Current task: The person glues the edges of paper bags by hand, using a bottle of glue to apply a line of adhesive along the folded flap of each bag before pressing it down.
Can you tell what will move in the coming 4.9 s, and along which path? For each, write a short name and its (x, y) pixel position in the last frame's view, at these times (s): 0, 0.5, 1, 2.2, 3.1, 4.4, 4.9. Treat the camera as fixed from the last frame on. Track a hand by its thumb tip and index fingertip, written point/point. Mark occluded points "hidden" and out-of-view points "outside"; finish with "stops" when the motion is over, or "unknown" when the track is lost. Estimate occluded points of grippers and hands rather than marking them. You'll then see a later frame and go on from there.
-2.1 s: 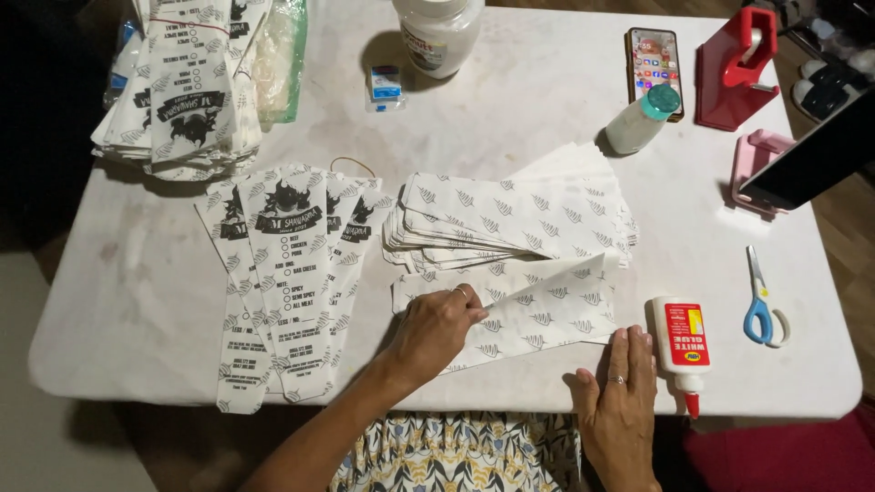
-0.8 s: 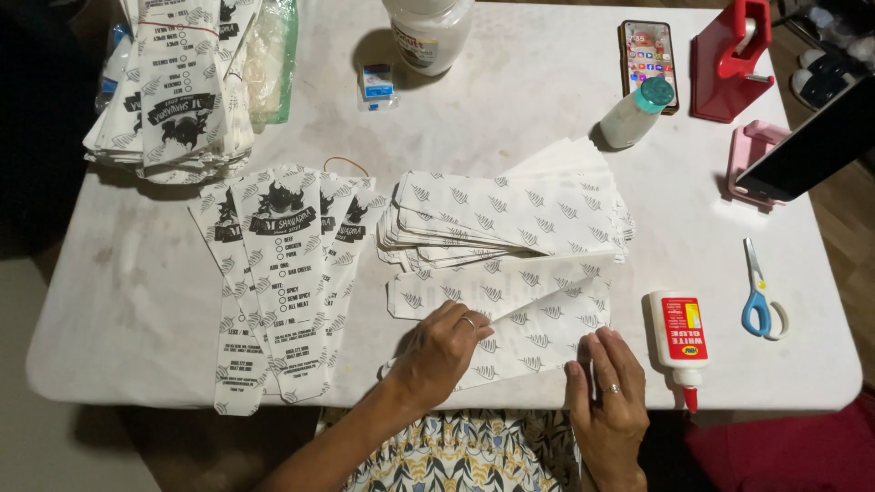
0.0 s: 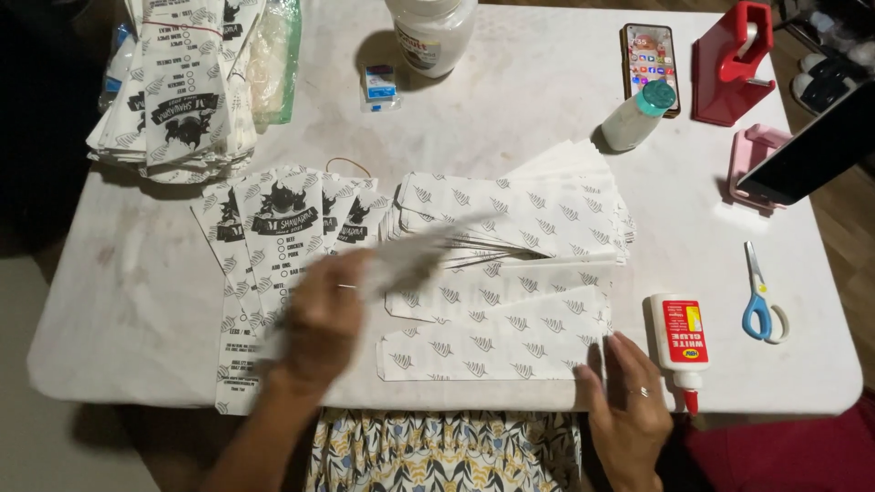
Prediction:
white glue bottle with red label: (681, 340) (679, 342) (724, 379) (715, 379) (574, 371) (702, 354) (702, 354)
printed paper bag: (390, 262) (275, 282) stops
printed paper bag: (499, 344) (499, 344) (501, 344) (505, 330) (504, 319) (508, 336) (511, 353)
left hand: (350, 270)/(349, 255) (308, 320)/(308, 279) (477, 383)/(485, 354) (467, 345)/(468, 328) (464, 338)/(467, 333) (482, 420)/(495, 358) (467, 393)/(486, 381)
right hand: (581, 371)/(614, 340) (668, 356)/(712, 344) (710, 378)/(739, 376) (708, 375)/(746, 382) (571, 382)/(590, 373) (577, 367)/(589, 341) (628, 375)/(652, 344)

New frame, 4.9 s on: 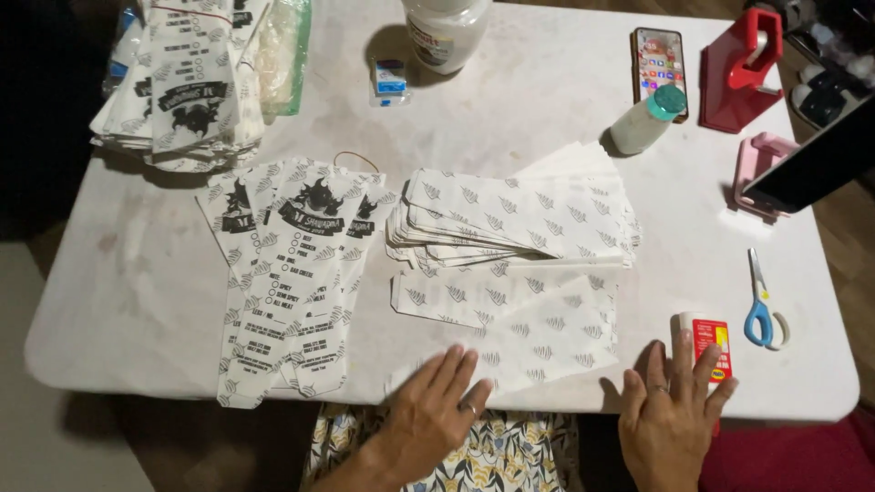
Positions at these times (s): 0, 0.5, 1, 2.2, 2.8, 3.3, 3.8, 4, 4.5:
white glue bottle with red label: (706, 354) (706, 354) (706, 353) (667, 352) (687, 354) (533, 347) (480, 334) (630, 337) (696, 353)
printed paper bag: (517, 353) (241, 270) (259, 280) stops
printed paper bag: (492, 292) (502, 301) (510, 306) (514, 296) (516, 294) (509, 287) (506, 288) (506, 303) (513, 305)
left hand: (470, 391)/(490, 380) (248, 312)/(225, 310) (474, 347)/(480, 305) (467, 316)/(465, 310) (470, 312)/(467, 307) (464, 303)/(460, 312) (465, 294)/(459, 307) (473, 355)/(473, 317) (489, 389)/(497, 331)
right hand: (631, 376)/(654, 346) (559, 351)/(563, 310) (701, 352)/(743, 327) (661, 361)/(705, 360) (687, 359)/(722, 361) (539, 361)/(555, 341) (483, 347)/(499, 318) (650, 331)/(684, 315) (517, 382)/(542, 328)

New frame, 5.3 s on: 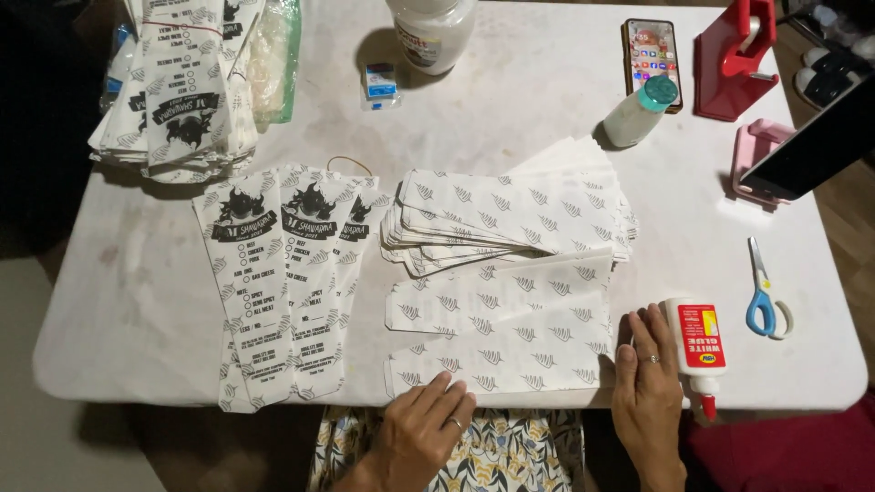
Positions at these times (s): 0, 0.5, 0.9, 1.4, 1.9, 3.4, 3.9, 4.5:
white glue bottle with red label: (697, 346) (697, 346) (695, 341) (698, 349) (713, 356) (692, 363) (577, 345) (448, 328)
printed paper bag: (503, 355) (509, 354) (530, 395) (292, 260) (284, 289) stops
printed paper bag: (495, 295) (495, 295) (495, 295) (495, 295) (506, 304) (504, 293) (504, 283) (494, 276)
left hand: (469, 398)/(474, 395) (498, 407)/(495, 364) (488, 417)/(496, 390) (284, 309)/(226, 283) (469, 346)/(474, 308) (456, 308)/(458, 308) (455, 295)/(453, 303) (450, 278)/(449, 290)
right hand: (625, 349)/(633, 314) (705, 335)/(732, 322) (686, 333)/(717, 325) (682, 338)/(701, 349) (726, 358)/(734, 355) (695, 365)/(735, 374) (585, 358)/(610, 349) (451, 344)/(473, 319)

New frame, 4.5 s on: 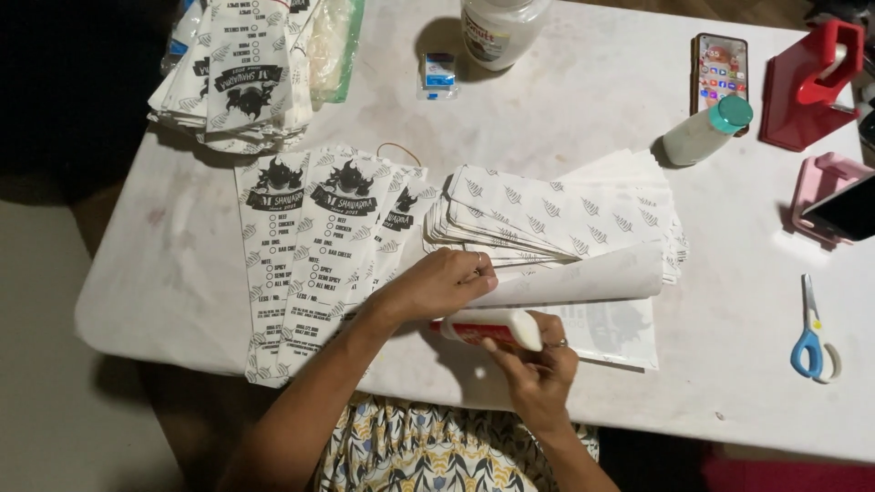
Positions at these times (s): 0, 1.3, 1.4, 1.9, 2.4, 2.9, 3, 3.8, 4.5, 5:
white glue bottle with red label: (489, 328) (735, 383) stops
printed paper bag: (544, 282) (558, 311) (560, 316) (561, 319) (565, 307) (284, 230) (298, 234) (324, 251) stops
printed paper bag: hidden hidden hidden (619, 332) (619, 332) (619, 332) (619, 332) (549, 316) (544, 343) (545, 343)
left hand: (494, 278)/(489, 289) (531, 336)/(511, 285) (532, 341)/(509, 291) (530, 349)/(512, 303) (526, 350)/(505, 296) (268, 229)/(268, 205) (297, 249)/(289, 216) (495, 349)/(510, 316) (454, 365)/(464, 347) (445, 364)/(462, 351)
right hand: (488, 344)/(513, 322) (615, 392)/(668, 351) (614, 392)/(668, 353) (615, 387)/(669, 351) (618, 377)/(669, 350) (615, 377)/(666, 346) (624, 380)/(661, 349) (729, 381)/(790, 361) (584, 395)/(580, 373) (582, 395)/(583, 375)

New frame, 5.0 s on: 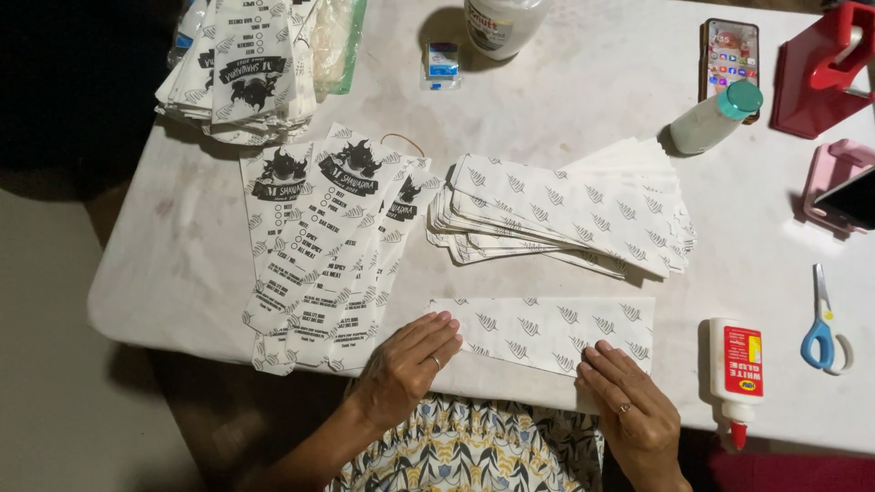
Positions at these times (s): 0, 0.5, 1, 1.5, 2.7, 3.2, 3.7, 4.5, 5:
white glue bottle with red label: (737, 370) (737, 370) (737, 370) (737, 370) (737, 370) (737, 370) (769, 374) (759, 377) (743, 373)
printed paper bag: (545, 333) (545, 336) (541, 336) (540, 337) (543, 331) (555, 313) (556, 308) (554, 299) (554, 296)
left hand: (444, 354)/(461, 341) (445, 352)/(462, 339) (478, 369)/(484, 347) (518, 360)/(522, 303) (466, 351)/(465, 318) (480, 347)/(512, 327) (496, 320)/(493, 326) (496, 312)/(494, 312) (497, 308)/(495, 313)
right hand: (582, 385)/(582, 365) (585, 384)/(578, 363) (530, 378)/(549, 362) (522, 358)/(537, 301) (633, 358)/(660, 310) (738, 383)/(795, 364) (752, 389)/(760, 372) (749, 375)/(789, 368) (729, 373)/(753, 374)

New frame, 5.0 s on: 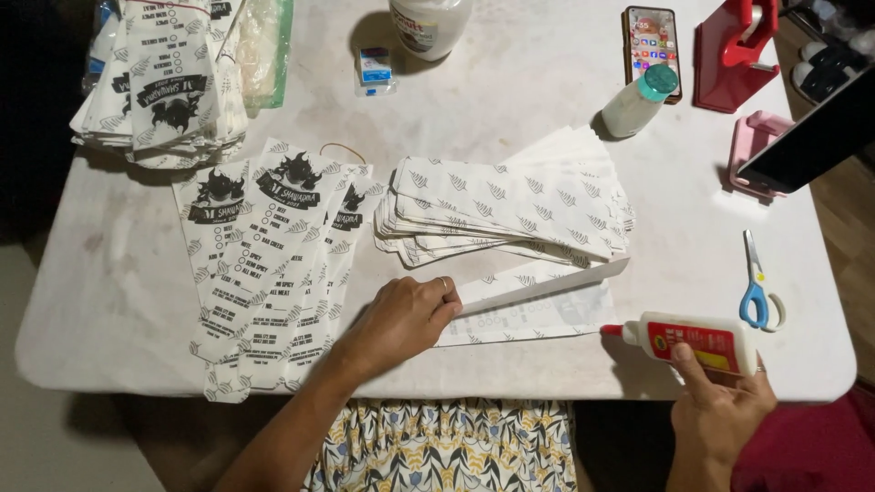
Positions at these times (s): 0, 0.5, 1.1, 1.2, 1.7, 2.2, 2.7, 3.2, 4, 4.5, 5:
white glue bottle with red label: (686, 343) (706, 354) (614, 341) (581, 340) (460, 333) (692, 329) (688, 335) (688, 335) (688, 335) (684, 340) (715, 361)
printed paper bag: (509, 290) (511, 290) (514, 290) (514, 286) (504, 275) (513, 304) (514, 304) (478, 347) (272, 263) stops
printed paper bag: (505, 201) (505, 201) (505, 201) (505, 201) (505, 201) (505, 201) (505, 201) (508, 200) (503, 315) stops
left hand: (454, 308)/(453, 313) (457, 306)/(451, 314) (454, 305)/(453, 311) (453, 304)/(454, 313) (449, 294)/(449, 301) (466, 375)/(475, 326) (468, 384)/(473, 330) (428, 400)/(431, 387) (376, 321)/(378, 310) (454, 358)/(466, 329) (437, 354)/(463, 334)
right hand: (679, 345)/(701, 342) (695, 353)/(705, 357) (613, 350)/(631, 336) (581, 351)/(601, 334) (459, 347)/(472, 318) (711, 325)/(740, 314) (514, 382)/(566, 316) (584, 292)/(597, 260) (584, 367)/(575, 331) (663, 351)/(692, 341) (710, 364)/(723, 344)

